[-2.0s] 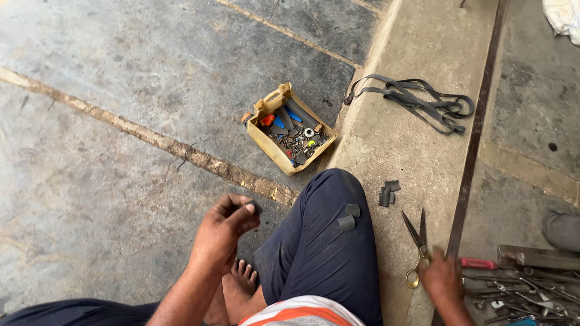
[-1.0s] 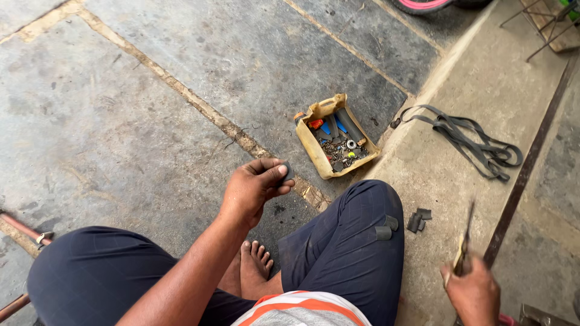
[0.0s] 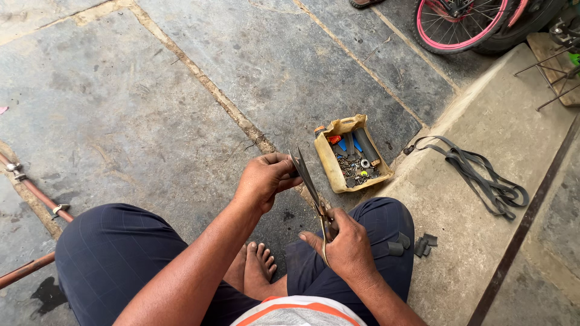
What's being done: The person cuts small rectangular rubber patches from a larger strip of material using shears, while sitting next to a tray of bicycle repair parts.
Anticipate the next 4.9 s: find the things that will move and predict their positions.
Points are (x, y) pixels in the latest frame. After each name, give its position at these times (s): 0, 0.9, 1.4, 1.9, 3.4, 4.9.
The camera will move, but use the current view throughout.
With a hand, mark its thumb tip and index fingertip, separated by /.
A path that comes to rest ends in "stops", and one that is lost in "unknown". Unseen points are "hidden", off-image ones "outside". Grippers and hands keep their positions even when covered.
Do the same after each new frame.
large brass-handled shears: (319, 207) (324, 209) hidden hidden (323, 207) (338, 208)
left hand: (292, 160)/(294, 162) (296, 165)/(296, 167) (361, 156)/(355, 160) (352, 155)/(348, 157) (300, 164)/(301, 166) (301, 163)/(300, 160)
right hand: (300, 237)/(326, 221) (313, 229)/(328, 221) (357, 239)/(370, 226) unknown

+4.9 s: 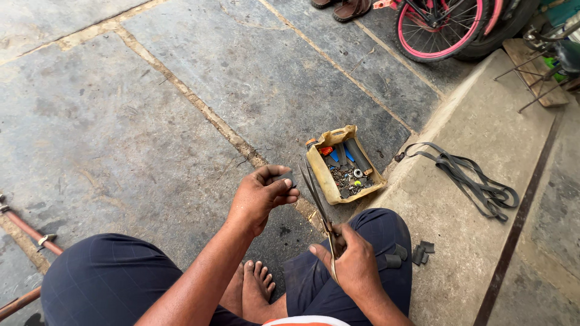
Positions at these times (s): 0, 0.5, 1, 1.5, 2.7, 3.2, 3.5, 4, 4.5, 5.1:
large brass-handled shears: (326, 222) (317, 222) (315, 222) (324, 222) (334, 208) (319, 209) (332, 196) (325, 187) (312, 194) (352, 183)
small black rubber patch: (286, 180) (288, 187) (288, 189) (293, 191) (293, 181) (291, 187) (288, 186) (281, 170) (283, 175) (287, 174)
left hand: (287, 179)/(286, 175) (288, 178)/(289, 182) (288, 181)/(290, 182) (289, 181)/(289, 183) (289, 179)/(289, 179) (289, 180)/(292, 182) (289, 184)/(290, 181) (279, 163)/(281, 163) (281, 168)/(282, 170) (286, 173)/(290, 173)
right hand: (311, 246)/(332, 232) (305, 250)/(324, 229) (301, 248)/(320, 230) (307, 246)/(326, 229) (326, 234)/(342, 213) (312, 232)/(330, 213) (338, 209)/(343, 195) (318, 215)/(336, 196) (306, 217)/(322, 196) (344, 202)/(356, 191)

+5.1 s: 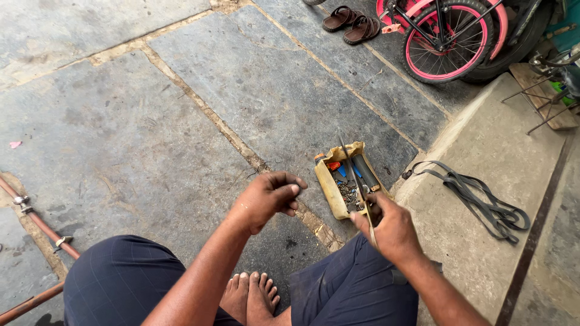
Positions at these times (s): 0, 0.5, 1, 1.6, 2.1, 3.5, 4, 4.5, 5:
large brass-handled shears: (361, 197) (330, 214) (335, 216) (455, 241) (444, 255) (318, 232) (317, 231) (320, 232) (332, 230)
small black rubber patch: (297, 187) (295, 194) (296, 197) (321, 168) hidden hidden hidden hidden hidden
small black rubber patch: (411, 267) (411, 267) (411, 267) (411, 267) hidden (290, 197) (290, 196) (292, 195) (290, 185)
left hand: (297, 187)/(301, 186) (295, 188)/(300, 185) (301, 193)/(304, 192) (337, 177)/(330, 172) (386, 275)/(408, 267) (290, 185)/(290, 187) (289, 184)/(291, 188) (289, 185)/(291, 187) (288, 183)/(287, 180)
right hand: (353, 216)/(365, 206) (327, 238)/(341, 217) (339, 228)/(346, 217) (436, 258)/(453, 260) (431, 276)/(444, 276) (309, 256)/(324, 239) (308, 255)/(322, 239) (313, 254)/(325, 243) (318, 251)/(335, 238)

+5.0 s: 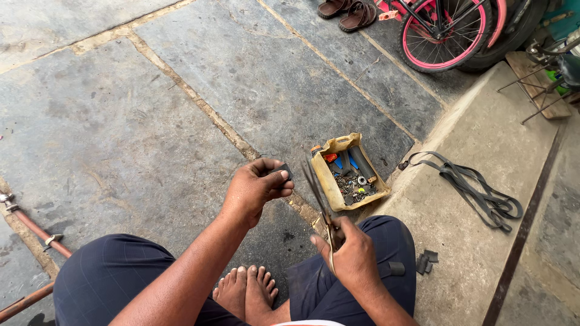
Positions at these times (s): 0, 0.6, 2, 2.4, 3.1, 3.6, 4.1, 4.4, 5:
large brass-handled shears: (326, 218) (315, 222) (320, 219) (342, 208) (324, 221) (317, 217) (314, 221) (315, 220) (321, 218)
small black rubber patch: (284, 173) (284, 183) (292, 192) (294, 191) (288, 178) (289, 186) (289, 187) (291, 186) (294, 197)
left hand: (282, 171)/(281, 168) (284, 172)/(285, 176) (290, 182)/(291, 187) (295, 190)/(294, 192) (285, 171)/(286, 173) (289, 177)/(289, 182) (288, 178)/(290, 182) (288, 178)/(290, 181) (293, 188)/(293, 191)
right hand: (313, 240)/(330, 226) (304, 246)/(320, 229) (311, 240)/(326, 225) (349, 229)/(355, 213) (316, 245)/(331, 229) (308, 242)/(322, 226) (303, 244)/(318, 228) (307, 243)/(320, 227) (315, 240)/(328, 223)

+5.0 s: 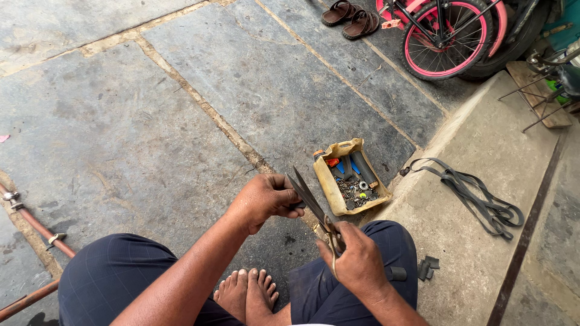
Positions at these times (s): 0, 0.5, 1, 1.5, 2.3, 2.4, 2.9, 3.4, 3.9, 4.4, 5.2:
large brass-handled shears: (325, 224) (363, 217) (326, 230) (322, 228) (324, 230) (325, 229) (352, 221) (328, 227) (336, 227) (454, 255) (424, 255)
small black rubber patch: (298, 202) (302, 192) (292, 188) (297, 197) (298, 198) (299, 202) (304, 203) (303, 200) (299, 207) (309, 208) hidden
small black rubber patch: (398, 273) (398, 273) (398, 273) (398, 273) (398, 273) (398, 273) (398, 273) (398, 273) (398, 273) (398, 273) (347, 229)
left hand: (298, 193)/(298, 195) (302, 190)/(300, 189) (294, 182)/(294, 184) (296, 188)/(297, 192) (298, 189)/(299, 193) (297, 192)/(298, 196) (304, 205)/(303, 206) (300, 192)/(299, 192) (301, 203)/(302, 202) (315, 208)/(310, 211) (375, 266)/(384, 264)
right hand: (319, 245)/(331, 228) (349, 234)/(364, 226) (315, 256)/(331, 236) (307, 251)/(326, 235) (313, 252)/(327, 236) (314, 251)/(329, 234) (357, 235)/(363, 225) (319, 250)/(334, 233) (343, 244)/(350, 229) (433, 268)/(446, 274) (410, 270)/(424, 273)

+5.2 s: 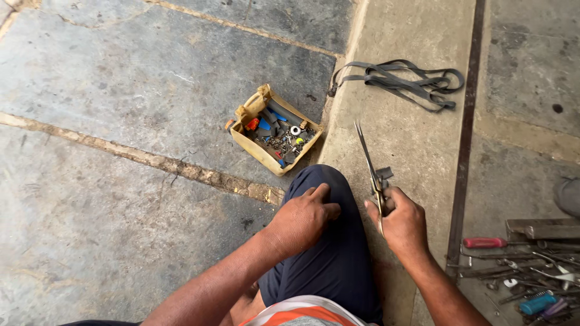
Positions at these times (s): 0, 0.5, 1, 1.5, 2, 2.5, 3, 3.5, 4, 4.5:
large brass-handled shears: (375, 181) (324, 206) (266, 230) (256, 229) (256, 229) (278, 220) (266, 227) (258, 226) stops
small black rubber patch: (261, 219) (220, 210) (180, 228) (176, 232) (177, 233) (185, 227) (172, 230) (180, 230) (181, 232) (185, 240)
left hand: (326, 222)/(335, 215) (229, 205)/(228, 197) (205, 202)/(212, 200) (202, 201)/(211, 202) (203, 202)/(210, 203) (211, 201)/(213, 203) (200, 201)/(205, 199) (207, 202)/(211, 203) (207, 204)/(211, 204) (212, 208)/(214, 211)
right hand: (367, 203)/(382, 198) (316, 226)/(328, 207) (265, 260)/(276, 232) (253, 260)/(266, 234) (250, 261)/(264, 235) (263, 238)/(283, 230) (264, 258)/(277, 227) (254, 258)/(269, 231) (258, 255)/(269, 232) (260, 253)/(270, 226)

